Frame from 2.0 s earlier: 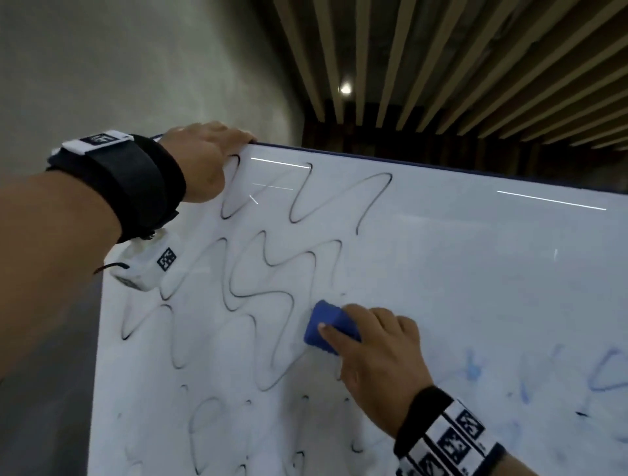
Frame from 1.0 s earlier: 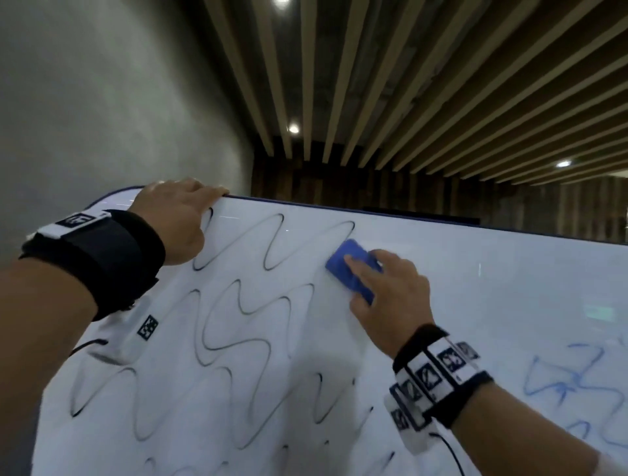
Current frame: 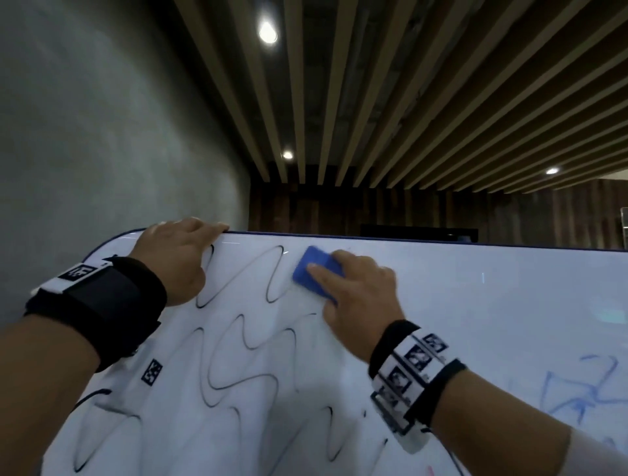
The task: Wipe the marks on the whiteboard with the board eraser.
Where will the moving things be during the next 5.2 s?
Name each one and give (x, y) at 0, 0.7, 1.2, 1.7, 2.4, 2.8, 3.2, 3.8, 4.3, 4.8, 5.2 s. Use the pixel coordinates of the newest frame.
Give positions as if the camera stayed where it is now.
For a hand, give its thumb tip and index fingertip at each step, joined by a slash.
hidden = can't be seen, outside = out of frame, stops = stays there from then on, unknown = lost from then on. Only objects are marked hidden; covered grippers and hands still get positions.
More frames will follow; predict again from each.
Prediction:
blue board eraser: (320, 272) (320, 257) (318, 260) (253, 270) (61, 287) (118, 266) (120, 275) (111, 289) (139, 301) (196, 267) (190, 264)
left hand: (195, 267)/(221, 221) (194, 260)/(221, 217) (197, 266)/(216, 220) (243, 302)/(256, 221) (65, 320)/(54, 268) (108, 299)/(113, 255) (109, 308)/(118, 263) (105, 322)/(107, 273) (134, 335)/(141, 285) (180, 300)/(196, 256) (180, 295)/(189, 251)
right hand: (331, 308)/(315, 271) (331, 291)/(313, 258) (326, 298)/(310, 263) (255, 289)/(249, 260) (298, 252)/(321, 229) (294, 258)/(319, 235) (294, 259)/(318, 234) (295, 259)/(318, 235) (299, 258)/(320, 234) stops

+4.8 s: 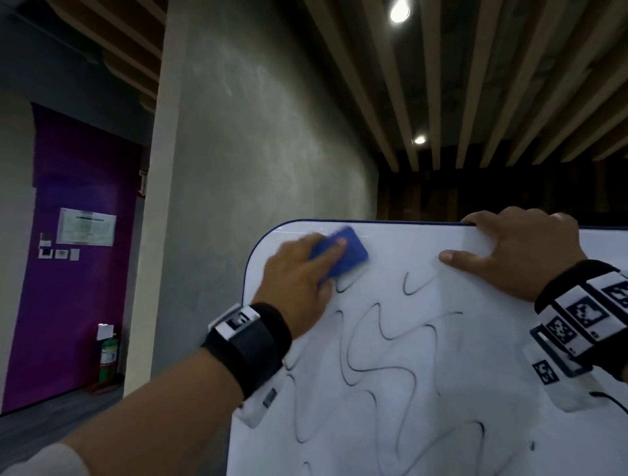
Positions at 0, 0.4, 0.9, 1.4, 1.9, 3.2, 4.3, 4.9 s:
blue board eraser: (338, 254) (332, 251) (328, 257) (310, 283) (339, 303) (385, 321) (355, 346) (395, 339)
left hand: (325, 283)/(337, 244) (325, 279)/(331, 239) (319, 284)/(327, 244) (301, 311)/(309, 273) (329, 330)/(343, 293) (367, 349)/(386, 308) (339, 374)/(355, 332) (376, 368)/(399, 329)
right hand: (445, 248)/(467, 221) (445, 249)/(465, 222) (446, 248)/(466, 220) (447, 249)/(469, 223) (452, 245)/(469, 220) (473, 238)/(473, 221) (463, 244)/(469, 222) (467, 245)/(474, 221)

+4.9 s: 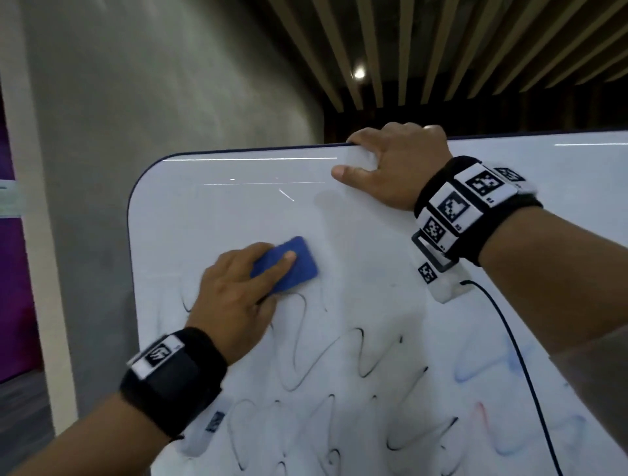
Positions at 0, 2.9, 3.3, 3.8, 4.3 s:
blue board eraser: (285, 267) hidden (233, 299) (232, 354) (135, 372)

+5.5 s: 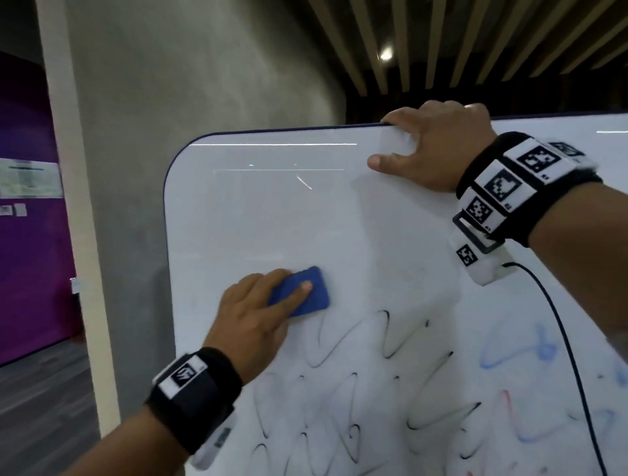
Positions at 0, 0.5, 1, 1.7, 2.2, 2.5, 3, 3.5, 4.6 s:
blue board eraser: (298, 292) (433, 287) (421, 284) (382, 319) (347, 335) (302, 345) (342, 331) (205, 319) (254, 368)
left hand: (280, 313)/(305, 283) (405, 304)/(438, 280) (392, 300)/(426, 277) (370, 340)/(371, 300) (186, 258)/(193, 269) (183, 261)/(195, 274) (172, 263)/(193, 268) (171, 259)/(193, 268) (176, 259)/(188, 265)
right hand: (370, 155)/(390, 122) (394, 158)/(398, 119) (432, 246)/(415, 204) (402, 346)/(399, 312) (364, 367)/(344, 322) (316, 379)/(300, 333) (339, 363)/(336, 316) (221, 355)/(206, 314) (277, 405)/(250, 366)

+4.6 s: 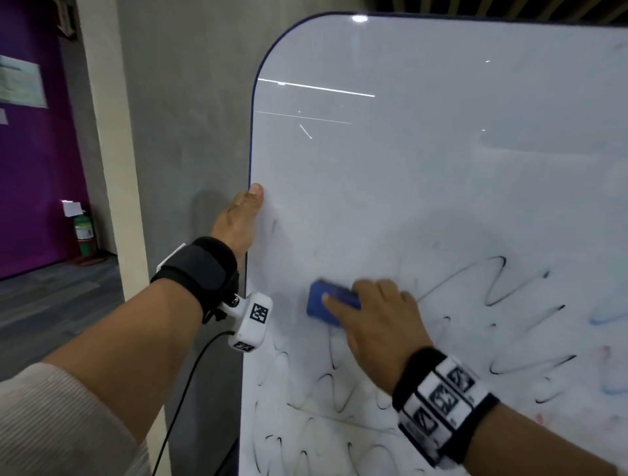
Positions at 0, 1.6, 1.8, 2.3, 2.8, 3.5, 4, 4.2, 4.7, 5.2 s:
blue board eraser: (336, 304) (419, 322) (465, 273) (406, 336) (457, 307) (512, 348) (523, 299) (511, 324) (570, 287) (590, 275)
left hand: (258, 176)/(255, 188) (441, 42)/(401, 60) (458, 54)/(407, 63) (455, 47)/(419, 18) (449, 44)/(420, 9) (479, 44)/(414, 24) (579, 59)/(522, 20) (584, 58)/(526, 21) (575, 59)/(518, 27) (569, 58)/(521, 29)
right hand: (359, 342)/(333, 301) (444, 357)/(416, 321) (481, 307)/(471, 268) (438, 381)/(408, 341) (485, 343)/(461, 304) (539, 389)/(514, 346) (546, 339)/(524, 299) (543, 370)/(512, 325) (595, 320)/(576, 284) (611, 312)/(596, 271)

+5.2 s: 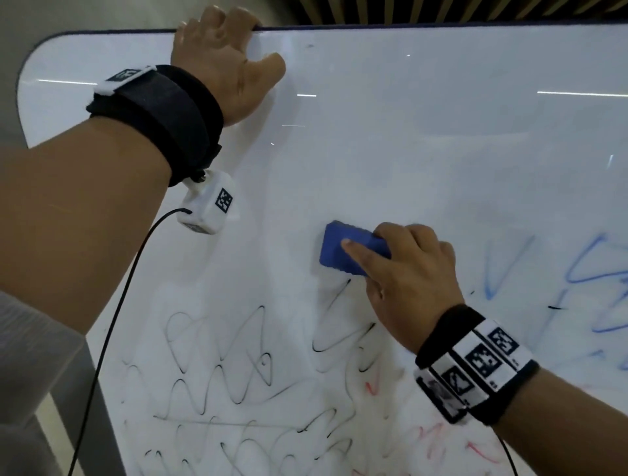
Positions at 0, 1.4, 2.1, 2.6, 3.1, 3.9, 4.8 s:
blue board eraser: (354, 249) (359, 317) (409, 297) (394, 322) (423, 287) (426, 301) (449, 325)
left hand: (270, 60)/(245, 37) (269, 55)/(246, 33) (271, 61)/(246, 37) (270, 61)/(247, 32) (437, 75)/(399, 32) stops
right hand: (376, 279)/(354, 245) (390, 346)/(357, 319) (428, 331)/(409, 293) (418, 357)/(390, 320) (451, 320)/(423, 287) (455, 332)/(429, 300) (478, 351)/(446, 324)

